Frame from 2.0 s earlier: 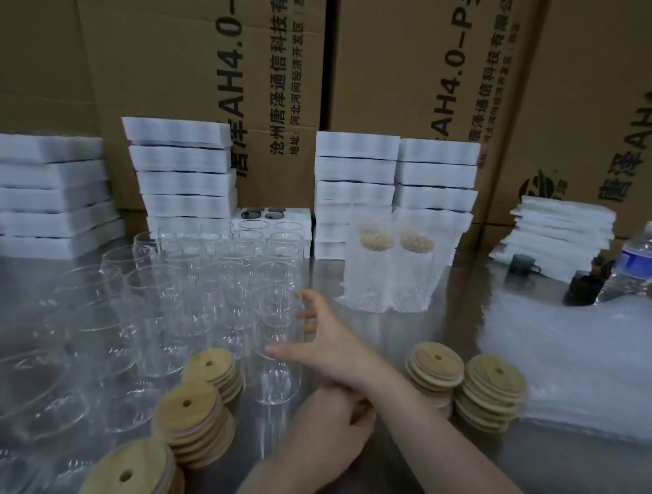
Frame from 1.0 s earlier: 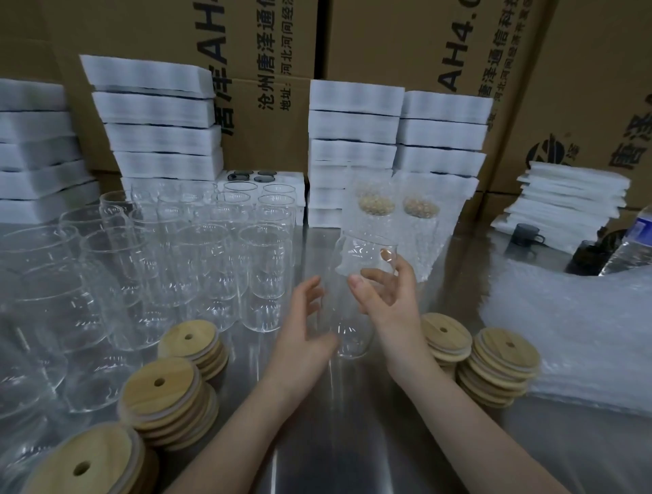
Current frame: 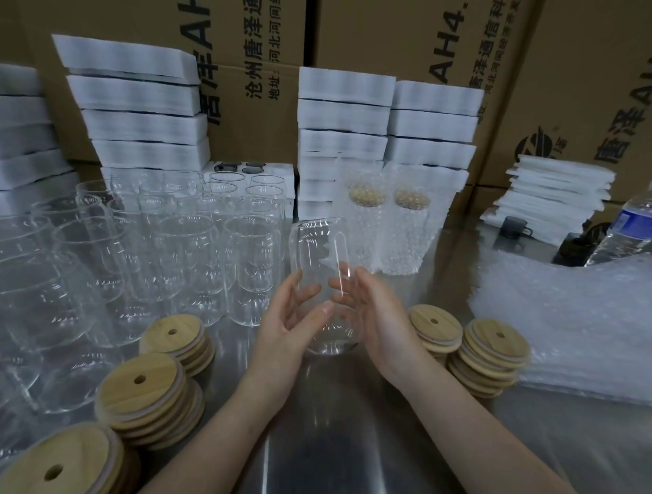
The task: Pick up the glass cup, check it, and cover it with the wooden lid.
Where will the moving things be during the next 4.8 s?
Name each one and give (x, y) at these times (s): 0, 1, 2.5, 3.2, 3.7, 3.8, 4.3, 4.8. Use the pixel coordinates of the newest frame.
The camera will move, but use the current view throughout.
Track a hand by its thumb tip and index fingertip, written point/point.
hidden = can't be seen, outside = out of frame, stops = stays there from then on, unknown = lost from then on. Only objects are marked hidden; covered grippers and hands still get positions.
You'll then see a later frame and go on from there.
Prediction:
left hand: (332, 312)/(309, 269) (326, 311)/(320, 277) (332, 297)/(310, 261) (307, 295)/(310, 267) (335, 298)/(308, 264) (334, 301)/(307, 266) (314, 294)/(306, 265) (302, 291)/(305, 277)
right hand: (348, 270)/(331, 265) (352, 268)/(333, 267) (341, 281)/(341, 258) (331, 287)/(348, 260) (367, 263)/(347, 249) (364, 267)/(345, 253) (343, 271)/(306, 277) (320, 293)/(339, 257)

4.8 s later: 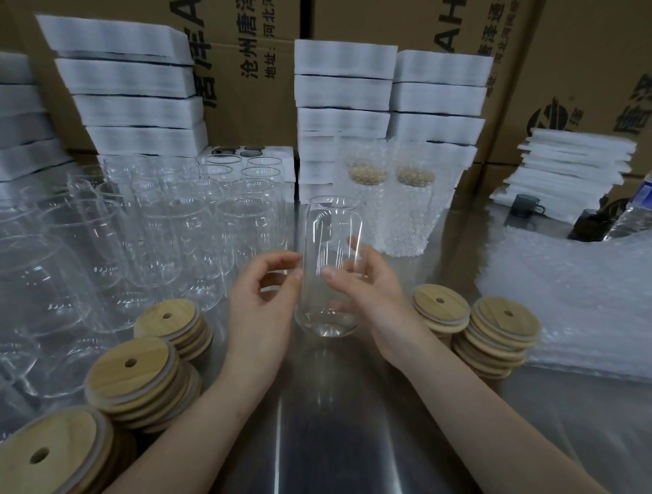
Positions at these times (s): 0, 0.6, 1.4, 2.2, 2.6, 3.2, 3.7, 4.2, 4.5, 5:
clear glass cup: (331, 267) (312, 265) (314, 274) (327, 275) (333, 280) (330, 278) (316, 269) (328, 276) (339, 282) (340, 271)
left hand: (298, 272)/(300, 256) (334, 279)/(317, 262) (345, 302)/(297, 239) (339, 320)/(309, 244) (346, 316)/(324, 236) (335, 319)/(313, 232) (331, 316)/(297, 235) (331, 322)/(311, 241) (337, 325)/(323, 242) (369, 331)/(303, 225)
right hand: (316, 273)/(337, 236) (355, 240)/(335, 219) (333, 259)/(321, 232) (364, 233)/(335, 238) (365, 227)/(346, 245) (330, 275)/(340, 245) (336, 279)/(325, 224) (356, 242)/(341, 234) (361, 241)/(374, 254) (400, 211)/(358, 223)

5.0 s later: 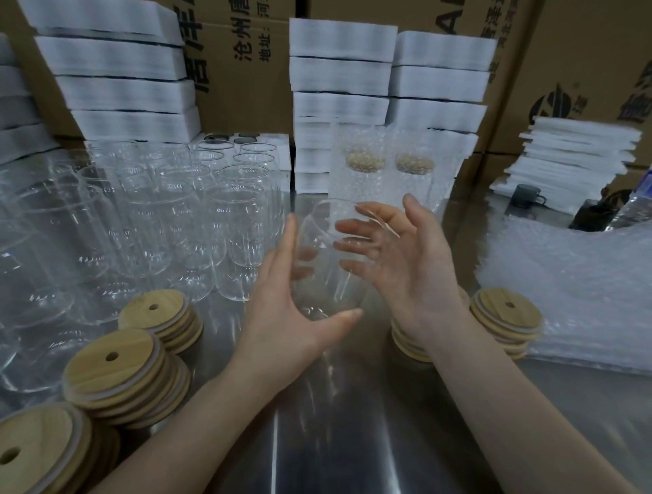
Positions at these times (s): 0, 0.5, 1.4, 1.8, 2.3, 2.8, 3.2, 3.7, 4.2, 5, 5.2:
clear glass cup: (334, 260) (349, 266) (330, 264) (320, 260) (329, 274) (314, 258) (316, 260) (315, 270) (318, 269) (322, 260) (317, 260)
left hand: (364, 322)/(296, 212) (327, 279)/(301, 216) (363, 301)/(308, 222) (350, 300)/(299, 223) (345, 306)/(307, 230) (348, 298)/(302, 221) (348, 304)/(306, 226) (340, 297)/(301, 227) (331, 302)/(299, 212) (345, 306)/(297, 239) (334, 305)/(294, 240)
right hand: (398, 197)/(353, 210) (359, 208)/(362, 208) (365, 202)/(335, 221) (346, 217)/(320, 221) (307, 257)/(333, 231) (326, 275)/(318, 211) (341, 234)/(325, 216) (303, 286)/(325, 230) (336, 237)/(324, 238) (358, 253)/(353, 210) (385, 233)/(375, 219)

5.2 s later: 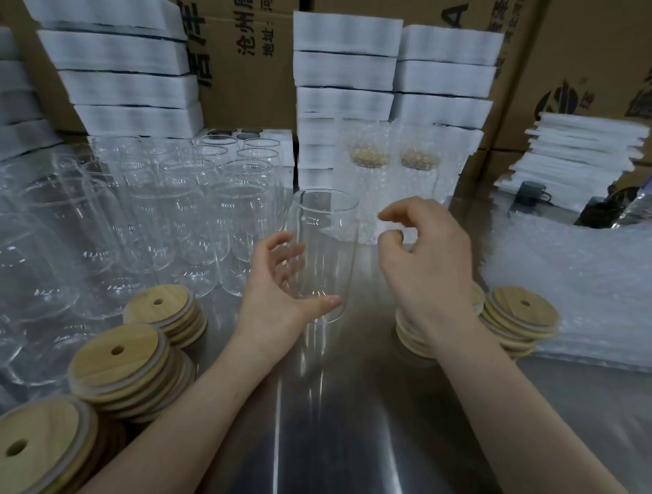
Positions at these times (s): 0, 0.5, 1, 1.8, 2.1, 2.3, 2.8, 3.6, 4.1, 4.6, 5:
round wooden lid: (477, 295) (426, 297) (429, 264) (370, 271) (362, 287) (361, 286) (361, 312) (358, 308) (349, 277) (349, 271) (353, 285)
left hand: (339, 301)/(298, 236) (334, 298)/(291, 238) (333, 289)/(271, 224) (382, 308)/(351, 242) (381, 320)/(366, 257) (379, 312)/(364, 250) (352, 281)/(368, 284) (347, 275)/(368, 268) (375, 289)/(372, 264) (335, 248)/(394, 267) (332, 259)/(393, 279)
right hand: (391, 229)/(380, 215) (393, 282)/(406, 256) (402, 227)/(403, 234) (373, 227)/(358, 234) (366, 236)/(359, 252) (364, 231)/(356, 250) (371, 256)/(365, 277) (368, 258)/(357, 277) (369, 254)/(338, 237) (339, 295)/(345, 240) (346, 259)/(343, 251)

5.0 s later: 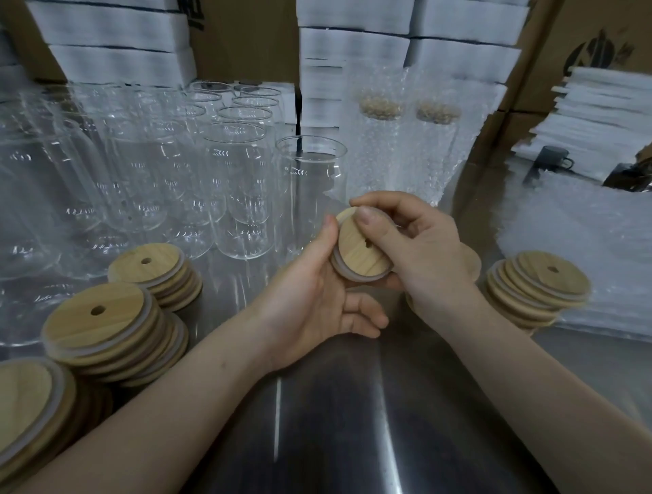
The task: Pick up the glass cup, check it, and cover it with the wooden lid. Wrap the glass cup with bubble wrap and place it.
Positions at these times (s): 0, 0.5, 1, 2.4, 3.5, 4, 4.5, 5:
round wooden lid: (363, 244) (356, 236) (389, 221) (304, 150) (318, 138) stops
bubble wrap bag: (588, 238) (588, 238) (588, 238) (588, 238) (588, 238) (588, 238) (554, 210) (451, 189)
left hand: (340, 214)/(408, 240) (323, 209)/(395, 236) (316, 206)/(286, 206) (343, 244)/(286, 189) (341, 246)/(279, 185) (339, 240)/(276, 189) (319, 236)/(276, 209) (368, 243)/(373, 245)
right hand: (355, 216)/(352, 207) (336, 265)/(342, 200) (374, 206)/(377, 191) (280, 137)/(261, 134) (446, 111)/(446, 112) unknown

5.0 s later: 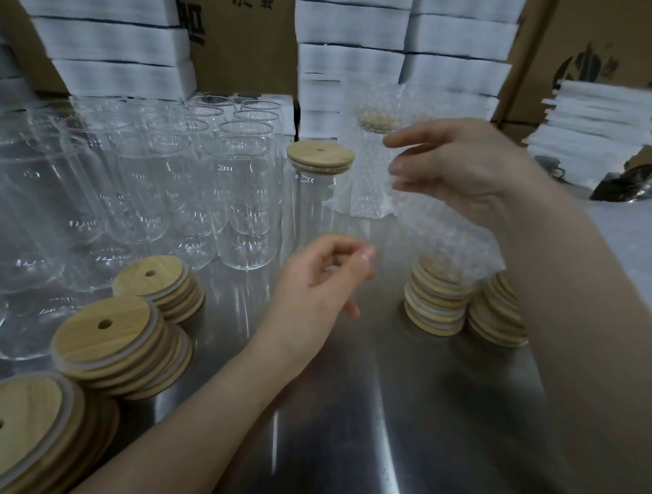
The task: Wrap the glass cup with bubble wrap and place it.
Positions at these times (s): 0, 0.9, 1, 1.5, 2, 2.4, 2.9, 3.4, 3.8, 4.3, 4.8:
clear glass cup: (319, 211) (319, 211) (319, 211) (319, 211) (319, 211) (319, 211) (322, 190) (370, 142) (345, 178) (362, 170) (380, 164)
round wooden lid: (320, 155) (320, 155) (320, 155) (320, 155) (320, 155) (320, 155) (345, 128) (464, 79) (416, 90) (422, 95) (442, 106)
bubble wrap bag: (448, 219) (398, 268) (399, 267) (393, 257) (382, 254) (379, 257) (365, 256) (336, 238) (323, 232) (333, 225) (333, 215)
left hand: (368, 255)/(373, 257) (350, 258)/(359, 255) (349, 256)/(360, 252) (350, 269)/(349, 271) (339, 276)/(349, 273) (332, 279)/(356, 258) (341, 249)/(342, 265) (328, 244)/(321, 245) (334, 259)/(318, 243) (317, 248)/(318, 215) (383, 284)/(298, 185)
right hand: (393, 175)/(387, 147) (318, 240)/(343, 228) (331, 256)/(345, 227) (361, 234)/(350, 234) (377, 196)/(375, 199) (368, 137)/(366, 105) (305, 161)/(355, 111) (417, 81)/(437, 85) (389, 101)/(393, 101) (367, 126)/(434, 84) (392, 119)/(446, 113)

